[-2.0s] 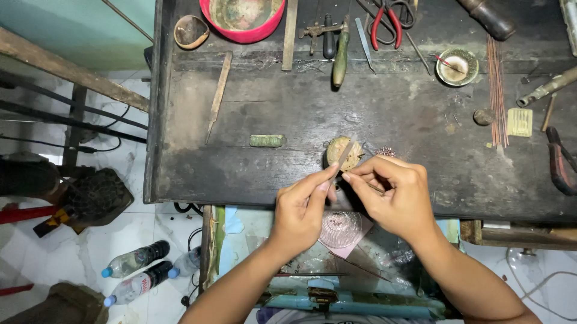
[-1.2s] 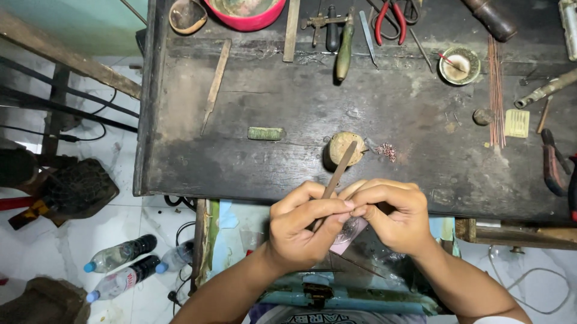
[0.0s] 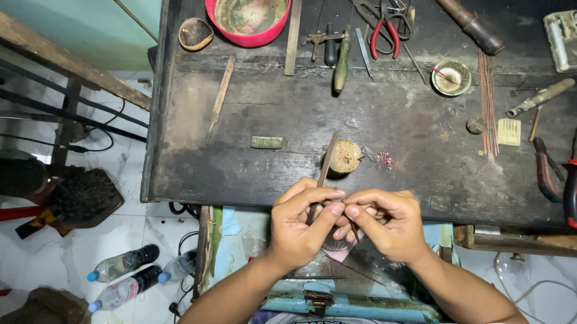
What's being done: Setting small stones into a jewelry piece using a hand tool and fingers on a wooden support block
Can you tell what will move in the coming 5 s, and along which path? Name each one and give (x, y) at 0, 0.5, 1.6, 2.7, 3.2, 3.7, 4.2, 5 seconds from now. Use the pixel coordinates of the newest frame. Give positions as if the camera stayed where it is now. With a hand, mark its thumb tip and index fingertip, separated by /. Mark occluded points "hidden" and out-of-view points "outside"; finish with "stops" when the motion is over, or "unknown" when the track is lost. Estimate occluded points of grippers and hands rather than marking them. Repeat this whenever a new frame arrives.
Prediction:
slim flat metal file: (323, 174) (321, 175) (330, 179) (333, 191) (339, 179) (335, 190) (339, 179) (329, 180)
tiny metal jewelry piece: (344, 202) (345, 200) (349, 174) (347, 173) (346, 174) (346, 175) (348, 175) (350, 180)
left hand: (338, 205)/(341, 196) (339, 203)/(340, 197) (321, 194)/(332, 173) (322, 209)/(330, 190) (329, 187)/(342, 172) (326, 204)/(333, 186) (331, 187)/(340, 169) (336, 192)/(335, 170)
right hand: (348, 210)/(343, 209) (352, 205)/(343, 206) (354, 180)/(355, 179) (354, 177)/(349, 172) (356, 175)/(348, 173) (354, 178)/(349, 171) (357, 178)/(352, 173) (358, 180)/(352, 180)

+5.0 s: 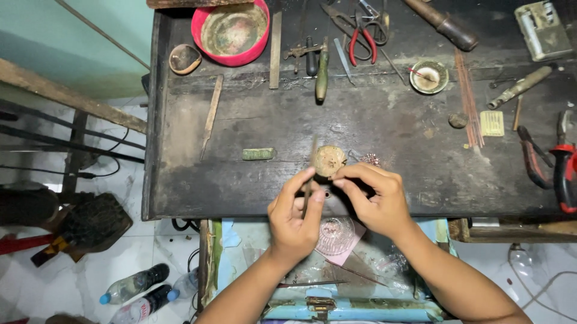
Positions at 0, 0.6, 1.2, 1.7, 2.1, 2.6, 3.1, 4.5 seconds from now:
slim flat metal file: (309, 180) (303, 188) (293, 180) (295, 178) (292, 174) (303, 192) (316, 184) (333, 194)
tiny metal jewelry piece: (331, 179) (329, 207) (319, 200) (324, 199) (326, 189) (331, 175) (330, 176) (379, 163)
left hand: (318, 192)/(314, 170) (324, 209)/(321, 203) (316, 201)/(315, 197) (319, 198)/(315, 193) (301, 193)/(298, 174) (303, 211)/(301, 194) (312, 203)/(314, 186) (330, 219)/(334, 213)
right hand: (339, 178)/(333, 178) (332, 204)/(332, 207) (325, 202)/(322, 200) (334, 199)/(330, 200) (335, 188)/(331, 189) (335, 179)/(338, 179) (334, 180)/(338, 182) (389, 164)/(383, 163)

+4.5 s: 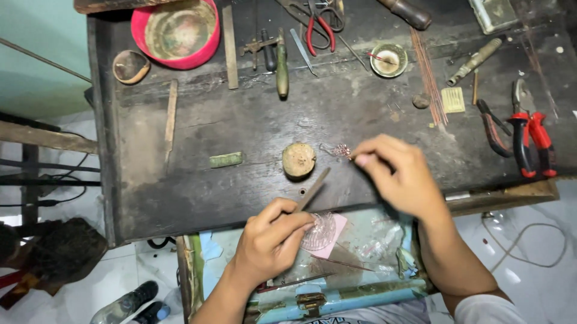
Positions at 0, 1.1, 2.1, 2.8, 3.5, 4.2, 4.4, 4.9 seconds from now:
slim flat metal file: (307, 197) (300, 193) (278, 191) (276, 192) (288, 202) (292, 186) (293, 186) (291, 196)
tiny metal jewelry piece: hidden (354, 156) (304, 206) (300, 199) (297, 176) stops
left hand: (307, 223)/(310, 217) (302, 219)/(307, 210) (297, 208)/(297, 203) (294, 204)/(294, 195) (279, 221)/(286, 201) (285, 203)/(291, 184) (285, 205)/(291, 185) (284, 215)/(291, 196)
right hand: (359, 158)/(354, 157) (363, 157)/(355, 154) (311, 206)/(305, 205) (308, 199)/(303, 198) (307, 179)/(301, 174) stops

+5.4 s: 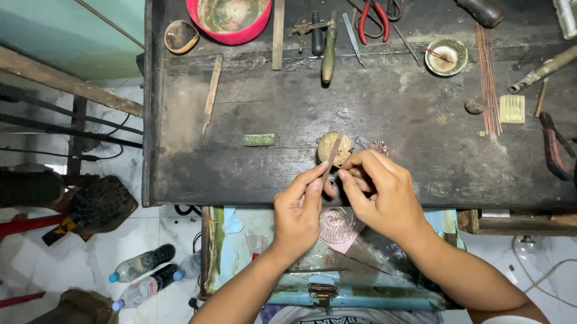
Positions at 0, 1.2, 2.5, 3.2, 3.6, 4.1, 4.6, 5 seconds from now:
slim flat metal file: (326, 171) (322, 184) (324, 174) (334, 188) (335, 185) (332, 180) (317, 175) (313, 174)
tiny metal jewelry piece: (338, 168) (339, 165) (336, 197) (393, 143) hidden hidden hidden hidden
tiny metal jewelry piece: hidden hidden hidden hidden (388, 148) (388, 148) (370, 167) (333, 193)
left hand: (316, 181)/(327, 164) (318, 206)/(324, 189) (330, 197)/(336, 193) (335, 213)/(341, 196) (336, 215)/(340, 196) (333, 209)/(338, 192) (328, 199)/(328, 188) (325, 196)/(327, 195)
right hand: (343, 172)/(345, 171) (347, 167)/(347, 170) (343, 191)/(342, 199) (399, 146)/(395, 142) (398, 150)/(389, 146) (397, 150)/(391, 148) (377, 167)/(371, 166) (340, 195)/(335, 194)

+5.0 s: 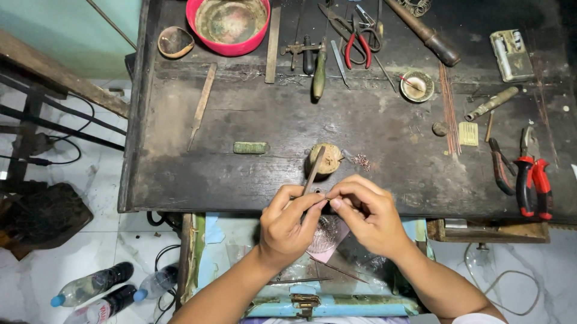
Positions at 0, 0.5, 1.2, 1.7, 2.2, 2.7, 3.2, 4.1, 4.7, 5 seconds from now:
slim flat metal file: (310, 179) (309, 177) (306, 179) (309, 195) (310, 197) (316, 181) (318, 179) (313, 193) (313, 189) (316, 185)
tiny metal jewelry piece: (327, 198) (328, 197) (325, 193) (328, 177) stops
left hand: (321, 200)/(323, 199) (320, 196)/(325, 195) (316, 192)/(323, 186) (299, 207)/(308, 191) (299, 213)/(307, 195) (307, 196)/(318, 180) (310, 192)/(322, 175) (303, 210)/(311, 191) (302, 203)/(316, 184) (304, 198)/(317, 183)
right hand: (333, 200)/(329, 200) (333, 199)/(333, 197) (332, 195)/(331, 191) (334, 179)/(332, 174) (332, 180)/(329, 174) (333, 179)/(327, 176) (333, 179)/(327, 176) (334, 178)/(336, 179) stops

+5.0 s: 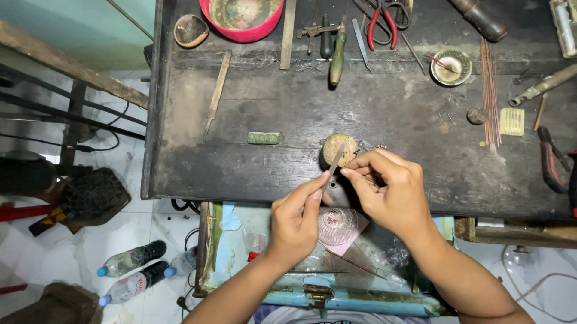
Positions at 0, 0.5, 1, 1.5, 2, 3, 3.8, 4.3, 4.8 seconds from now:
slim flat metal file: (328, 176) (311, 182) (312, 186) (325, 175) (328, 173) (329, 171) (333, 172) (334, 171) (319, 175)
tiny metal jewelry piece: (341, 168) (340, 167) (342, 165) (343, 165) (342, 168) (346, 167) (344, 166) (344, 164) (343, 189)
left hand: (316, 190)/(329, 174) (299, 195)/(313, 182) (298, 198)/(313, 186) (311, 185)/(328, 173) (314, 184)/(332, 170) (315, 185)/(330, 169) (323, 178)/(338, 164) (319, 184)/(334, 168) (337, 191)/(340, 174)
right hand: (347, 169)/(349, 169) (348, 168)/(349, 168) (351, 164)/(352, 170) (351, 167)/(352, 171) (349, 170)/(348, 175) (350, 167)/(349, 179) (350, 167)/(350, 180) (350, 167)/(351, 181) (350, 178)/(343, 199)

